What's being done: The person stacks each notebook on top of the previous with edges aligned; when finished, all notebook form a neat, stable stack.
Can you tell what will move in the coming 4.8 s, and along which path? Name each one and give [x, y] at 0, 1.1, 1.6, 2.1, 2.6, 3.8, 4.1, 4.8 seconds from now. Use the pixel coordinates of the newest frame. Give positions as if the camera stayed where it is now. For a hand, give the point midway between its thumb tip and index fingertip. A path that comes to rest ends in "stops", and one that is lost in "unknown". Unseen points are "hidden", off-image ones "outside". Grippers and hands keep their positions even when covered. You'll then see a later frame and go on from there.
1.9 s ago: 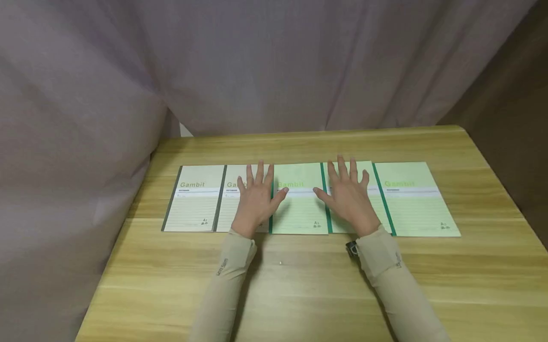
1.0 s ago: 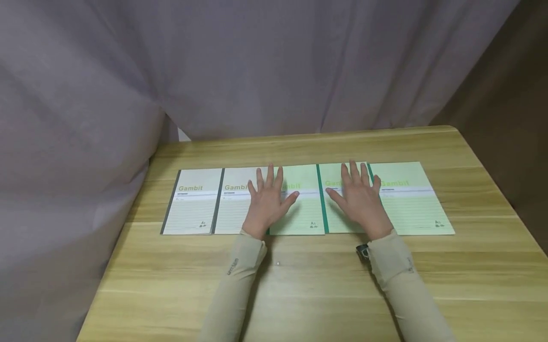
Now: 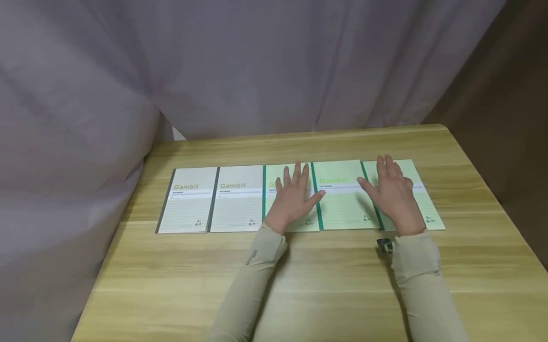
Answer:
green Gambit notebook: [402, 194] [402, 194] [402, 194] [402, 194] [398, 194] [408, 194] [411, 193] [394, 184]
left hand: [323, 177] [361, 176] [381, 187] [386, 196] [388, 198] [388, 197] [384, 194] [371, 183]
right hand: [377, 166] [417, 166] [421, 171] [428, 179] [429, 193] [448, 193] unknown

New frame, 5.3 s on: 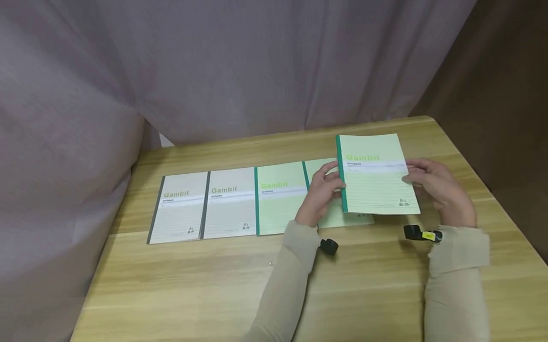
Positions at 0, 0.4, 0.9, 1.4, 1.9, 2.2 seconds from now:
green Gambit notebook: [376, 173] [363, 170] [341, 172] [325, 172] [308, 174] [298, 177]
left hand: [351, 173] [339, 170] [319, 172] [303, 174] [286, 175] [278, 179]
right hand: [408, 171] [397, 169] [375, 169] [359, 171] [341, 171] [332, 173]

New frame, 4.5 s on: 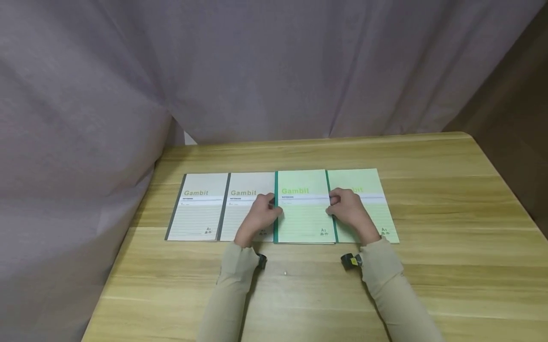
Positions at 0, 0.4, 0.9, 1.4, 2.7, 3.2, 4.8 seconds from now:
left hand: [290, 205] [290, 205] [283, 194] [300, 190] [339, 193] [339, 193] [345, 199]
right hand: [337, 202] [337, 203] [342, 198] [362, 189] [393, 191] [394, 201] unknown

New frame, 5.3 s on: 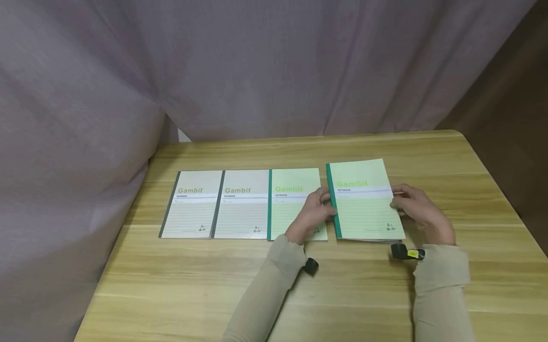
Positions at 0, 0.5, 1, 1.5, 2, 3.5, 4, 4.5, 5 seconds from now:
green Gambit notebook: [363, 199] [358, 195] [349, 191] [335, 192] [319, 191] [298, 202] stops
left hand: [343, 198] [336, 195] [328, 191] [313, 190] [299, 190] [283, 197] stops
right hand: [397, 196] [391, 193] [383, 190] [370, 188] [354, 188] [332, 198] [329, 200] stops

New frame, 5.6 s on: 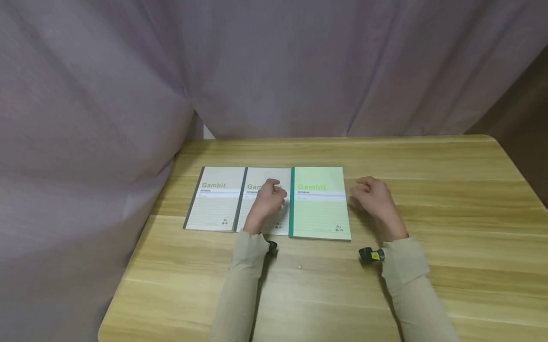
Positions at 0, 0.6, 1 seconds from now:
left hand: [290, 186] [279, 185] [267, 186]
right hand: [363, 185] [338, 179] [322, 182]

